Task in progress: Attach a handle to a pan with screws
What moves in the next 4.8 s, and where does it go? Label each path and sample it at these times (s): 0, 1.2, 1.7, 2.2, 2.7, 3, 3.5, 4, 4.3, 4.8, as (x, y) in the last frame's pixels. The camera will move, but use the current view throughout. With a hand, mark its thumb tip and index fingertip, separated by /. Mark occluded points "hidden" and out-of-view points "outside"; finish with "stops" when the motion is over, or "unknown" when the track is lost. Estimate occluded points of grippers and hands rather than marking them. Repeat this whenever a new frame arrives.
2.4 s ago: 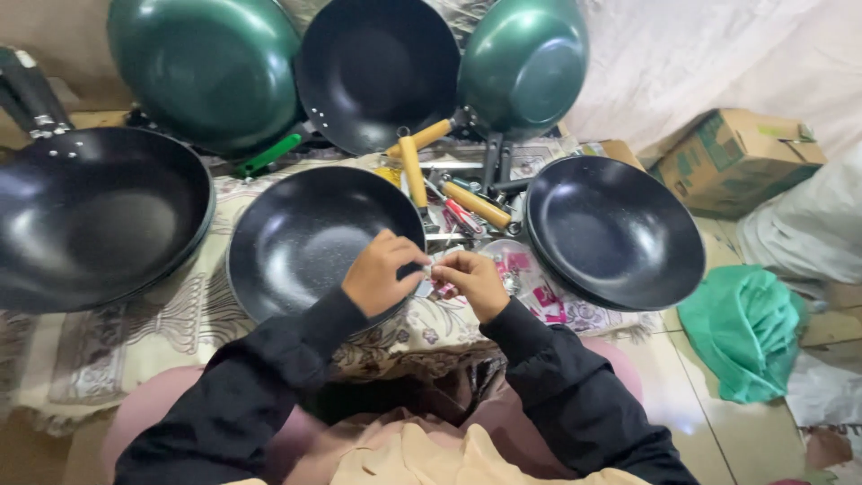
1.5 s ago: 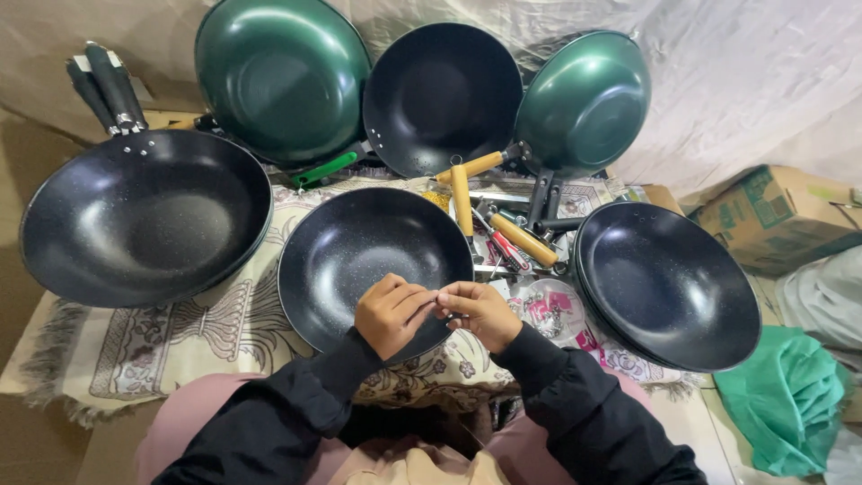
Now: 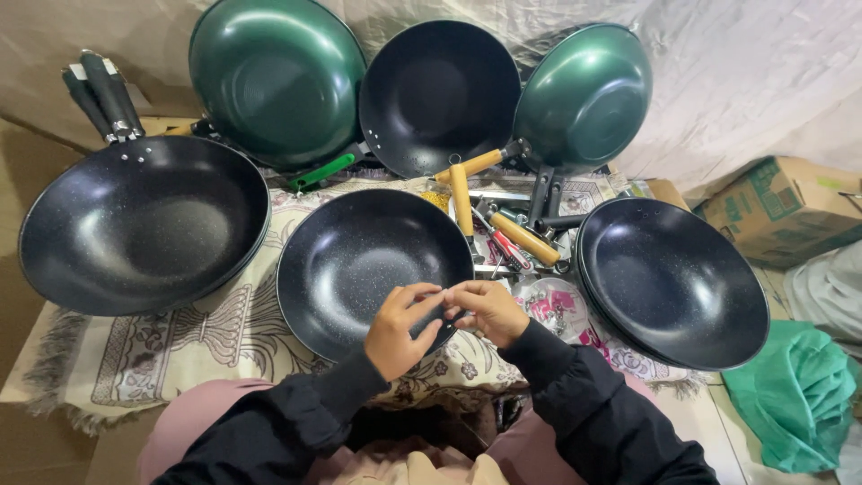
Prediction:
black pan with green exterior and metal bracket: (374, 278) (373, 264) (389, 222) (386, 232) (378, 233) (373, 236) (373, 236) (373, 237) (367, 241) (364, 237)
small silver nut: (446, 294) hidden hidden (415, 231) (413, 234) (415, 237) (417, 241) (421, 242) stops
left hand: (436, 320)/(445, 294) (440, 315)/(451, 289) (409, 243)/(404, 216) (418, 266)/(414, 227) (419, 272)/(416, 233) (422, 272)/(419, 234) (425, 279)/(424, 241) (426, 280)/(426, 242) (422, 285)/(426, 244) (414, 291)/(424, 246)
right hand: (446, 297)/(445, 299) (476, 252)/(474, 253) (464, 232)/(466, 228) (424, 239)/(418, 228) (415, 238)/(413, 229) (415, 244)/(418, 232) (424, 244)/(418, 236) (423, 248)/(428, 236) (425, 255)/(432, 241) (424, 254)/(426, 243)

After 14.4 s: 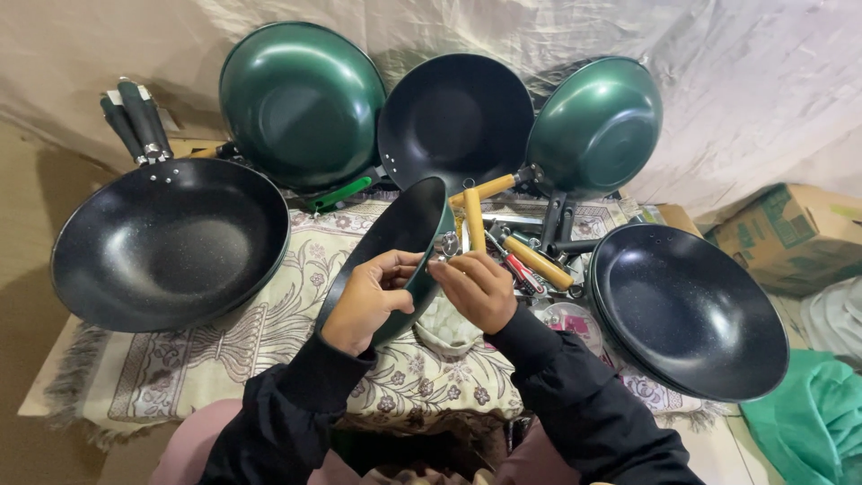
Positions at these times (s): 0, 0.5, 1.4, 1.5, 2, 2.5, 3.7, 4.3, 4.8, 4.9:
black pan with green exterior and metal bracket: (384, 255) (385, 256) (385, 256) (384, 255) (393, 269) (404, 289) (406, 277) stops
left hand: (414, 310)/(432, 260) (415, 313)/(432, 264) (412, 307)/(425, 261) (414, 309)/(428, 261) (423, 317)/(445, 272) (447, 347)/(475, 321) (541, 336)/(533, 332) (537, 301)/(532, 307) stops
right hand: (435, 267)/(432, 263) (437, 269)/(439, 264) (435, 269)/(437, 263) (436, 269)/(439, 264) (484, 226)/(467, 248) (488, 274)/(496, 284) (529, 297)/(536, 293) (549, 304)/(547, 308) stops

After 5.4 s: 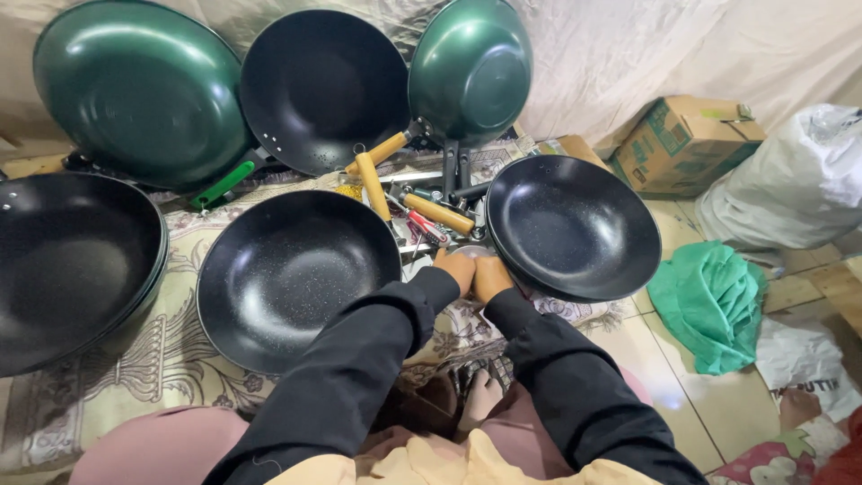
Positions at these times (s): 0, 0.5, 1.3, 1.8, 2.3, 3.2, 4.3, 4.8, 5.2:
small silver screw: hidden hidden (375, 257) (374, 261) (397, 281) (400, 285) stops
left hand: (468, 272)/(469, 274) (437, 265)/(444, 254) (377, 264)/(383, 260) (375, 259)/(379, 261) (394, 281)/(394, 279) (396, 289)/(396, 288) stops
right hand: (469, 265)/(472, 264) (447, 254)/(451, 250) (379, 266)/(365, 251) (377, 262)/(373, 257) (407, 259)/(410, 237) (406, 282)/(418, 239) (406, 283)/(413, 244) stops

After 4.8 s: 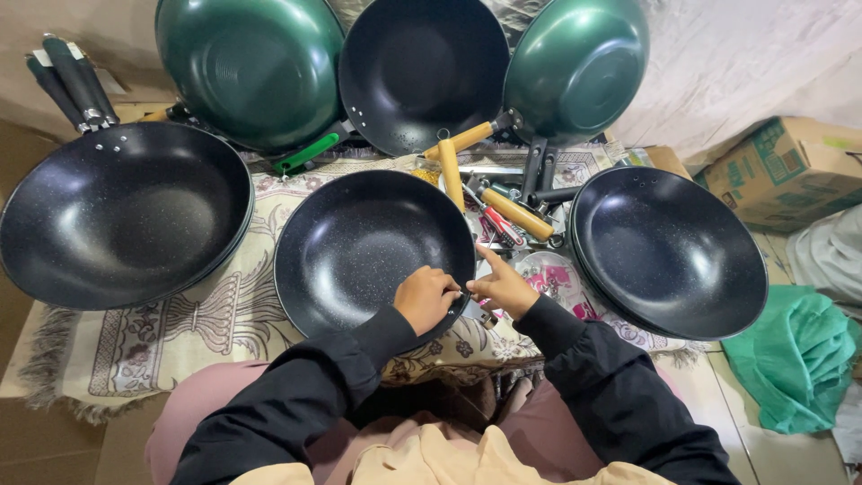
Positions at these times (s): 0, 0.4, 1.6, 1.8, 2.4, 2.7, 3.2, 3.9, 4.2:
right hand: (467, 285)/(477, 247) (467, 286)/(476, 247) (463, 288)/(473, 249) (464, 288)/(473, 248) (465, 288)/(473, 248) (463, 289)/(473, 249) (466, 290)/(474, 249) (469, 285)/(473, 248) (515, 263)/(508, 247)

